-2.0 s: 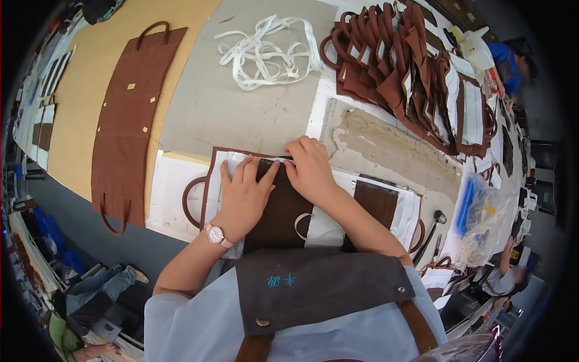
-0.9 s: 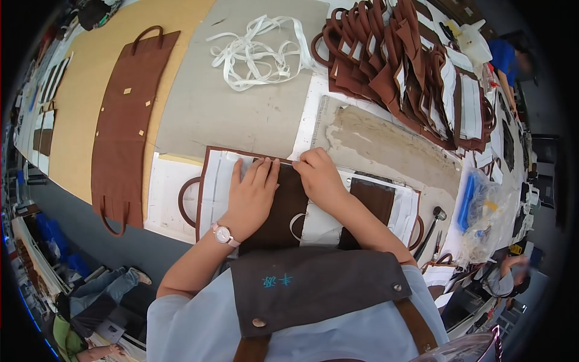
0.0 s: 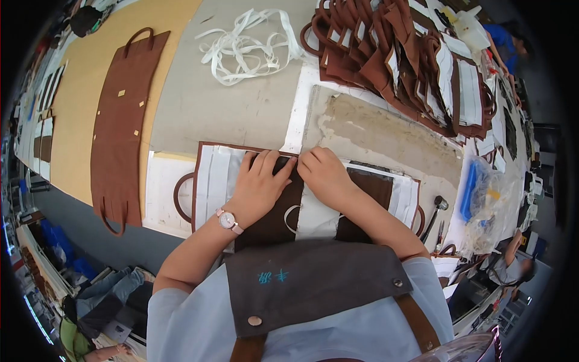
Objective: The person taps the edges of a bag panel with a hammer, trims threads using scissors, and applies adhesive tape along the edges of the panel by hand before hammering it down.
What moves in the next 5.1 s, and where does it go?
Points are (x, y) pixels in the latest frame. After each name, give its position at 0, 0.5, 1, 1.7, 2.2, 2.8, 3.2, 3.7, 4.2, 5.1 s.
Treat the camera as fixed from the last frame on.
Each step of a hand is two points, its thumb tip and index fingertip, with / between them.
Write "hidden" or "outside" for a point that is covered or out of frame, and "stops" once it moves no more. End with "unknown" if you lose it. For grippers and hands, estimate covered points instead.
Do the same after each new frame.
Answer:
brown bag panel with handles and white lining: (317, 205) (313, 204) (320, 204) (322, 203) (326, 204) (329, 205) (328, 205) (329, 206) (332, 206) (333, 204)
left hand: (285, 180)/(294, 156) (285, 179)/(286, 156) (292, 181)/(297, 158) (308, 172)/(314, 154) (312, 177)/(325, 158) (331, 184)/(347, 168) (335, 178)/(346, 163) (341, 184)/(351, 166) (342, 185)/(361, 174) (346, 191)/(362, 171)
right hand: (308, 175)/(304, 168) (307, 171)/(296, 159) (310, 172)/(303, 160) (334, 172)/(327, 162) (346, 178)/(339, 170) (353, 166)/(353, 163) (353, 182)/(351, 176) (352, 182)/(349, 175) (370, 182)/(371, 175) (375, 177)/(378, 171)

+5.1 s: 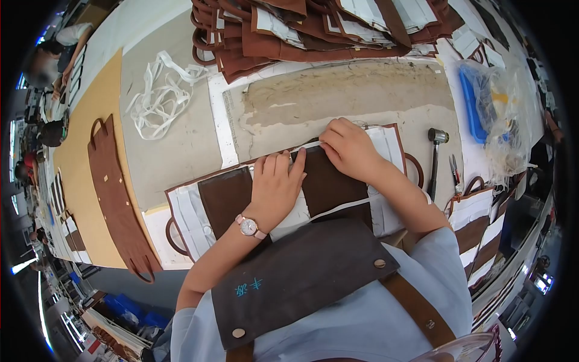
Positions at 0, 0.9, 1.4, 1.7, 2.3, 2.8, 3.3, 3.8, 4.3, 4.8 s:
left hand: (301, 176)/(303, 150) (302, 167)/(306, 147) (302, 168)/(313, 144) (321, 168)/(328, 145) (325, 167)/(334, 143) (331, 174)/(342, 148) (336, 170)/(346, 143) (329, 189)/(335, 158) (338, 180)/(340, 145) (338, 178)/(339, 143)
right hand: (327, 147)/(324, 140) (325, 153)/(321, 150) (338, 156)/(336, 150) (343, 144)/(337, 137) (357, 153)/(346, 139) (356, 147)/(343, 137) (354, 136)/(351, 130) (353, 148)/(347, 139) (354, 147)/(350, 135) (351, 142)/(350, 136)

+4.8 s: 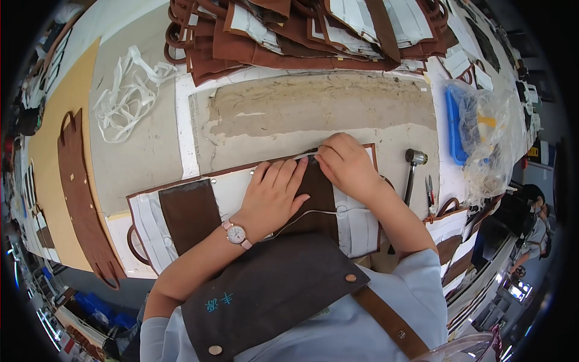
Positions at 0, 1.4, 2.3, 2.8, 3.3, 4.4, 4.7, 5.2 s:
brown bag panel with handles and white lining: (251, 210) (255, 209) (255, 205) (258, 205) stops
left hand: (304, 197)/(308, 161) (297, 183)/(305, 157) (303, 175)/(320, 155) (308, 172)/(332, 154) (319, 173)/(341, 155) (317, 171)/(343, 154) (318, 171)/(344, 151) (312, 167)/(344, 152)
right hand: (321, 160)/(321, 153) (330, 170)/(320, 160) (347, 163)/(342, 153) (353, 162)/(349, 159) (361, 155)/(361, 147) (367, 165)/(361, 148) (362, 170)/(358, 151) (360, 169)/(359, 153)

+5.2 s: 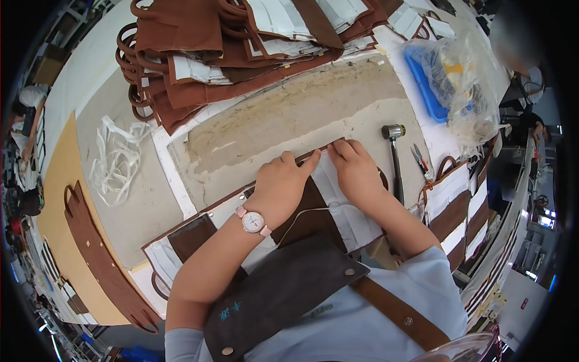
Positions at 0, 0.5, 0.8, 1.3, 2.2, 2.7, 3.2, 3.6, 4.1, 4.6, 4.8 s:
brown bag panel with handles and white lining: (257, 226) (254, 231) (249, 232) (246, 231) (249, 237) (247, 238) (247, 239) (240, 256) (238, 267) (256, 233) (256, 241)
metal hammer with black handle: (395, 158) (401, 140) (346, 156) (353, 141) (268, 179) (218, 213) (188, 220) (153, 250) (161, 243) (405, 142) (407, 157)
left hand: (292, 176)/(317, 152) (290, 212)/(301, 190) (272, 223)/(270, 196) (238, 254)/(228, 231) (237, 257)/(228, 236) (233, 260)/(233, 247) (234, 261)/(235, 248) (235, 278)/(226, 257) (157, 299)/(143, 292) (159, 291)/(154, 279) (160, 296)/(151, 283)
right hand: (338, 163)/(332, 148) (397, 144)/(404, 147) (351, 155)/(360, 154) (347, 146)/(366, 153) (265, 185)/(284, 184) (214, 222)/(232, 215) (181, 233)/(206, 224) (149, 251)/(164, 239) (160, 251)/(175, 239) (406, 152)/(411, 155) (392, 165)/(402, 150)

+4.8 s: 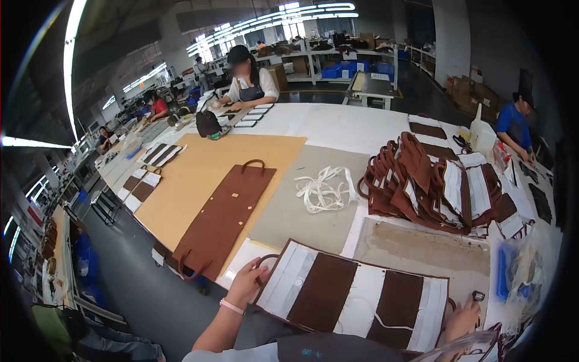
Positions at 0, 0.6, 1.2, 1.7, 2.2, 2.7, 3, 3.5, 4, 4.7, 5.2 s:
brown bag panel with handles and white lining: (362, 302) (359, 303) (245, 244) (381, 289) (354, 298) (361, 293) (360, 294) (368, 296) (361, 291) (359, 294) (364, 275)
white tape backing strip: (378, 319) (371, 309) (437, 319) (454, 329) (475, 327) (445, 291) (449, 282) (450, 295) (426, 264) (467, 290) (472, 283)
left hand: (263, 268)/(261, 259) (261, 272)/(261, 254) (198, 189)/(195, 141) (381, 268)/(394, 244) (262, 255)/(266, 246) (255, 251)/(260, 244) (255, 249)/(264, 243) (259, 256)/(276, 248) (335, 274)/(340, 252) (265, 253)/(268, 244) (253, 239)/(258, 231)
right hand: (462, 307)/(472, 298) (370, 312)/(369, 304) (450, 302)/(462, 285) (462, 306)/(463, 301) (502, 292)/(498, 287) (444, 284)/(448, 289) (437, 287)/(446, 289) (449, 289)/(451, 294) (426, 272)/(425, 262) (469, 289)/(466, 291) (463, 286)/(465, 289)

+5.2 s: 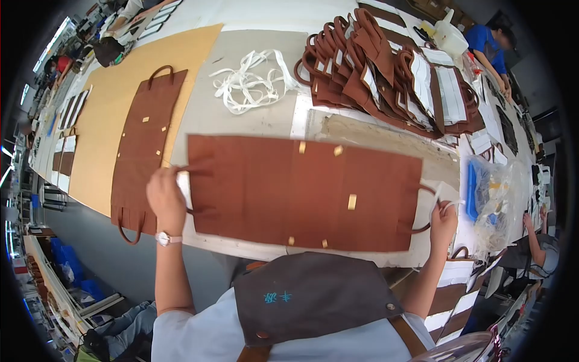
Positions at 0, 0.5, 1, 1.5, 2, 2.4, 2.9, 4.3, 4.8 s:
brown bag panel with handles and white lining: (321, 195) (332, 181) (325, 194) (327, 191) stops
white tape backing strip: (445, 201) (451, 194) (357, 239) (300, 208) (299, 224) (298, 237) (294, 250) (321, 218) (263, 220)
left hand: (171, 178)/(173, 166) (183, 185)/(185, 175) (242, 224)/(254, 219) (255, 228)/(262, 222) (255, 227)/(261, 225) (258, 224)/(261, 225) (260, 220)/(261, 218) (249, 218)/(260, 217) (255, 205)/(269, 191)
right hand: (437, 204)/(438, 207) (444, 192)/(448, 177) (339, 249)/(321, 251) (286, 221)/(277, 222) (282, 226)/(276, 225) (284, 228)/(277, 229) (283, 230)/(270, 223) (295, 215)/(286, 213) (267, 227)/(263, 221)

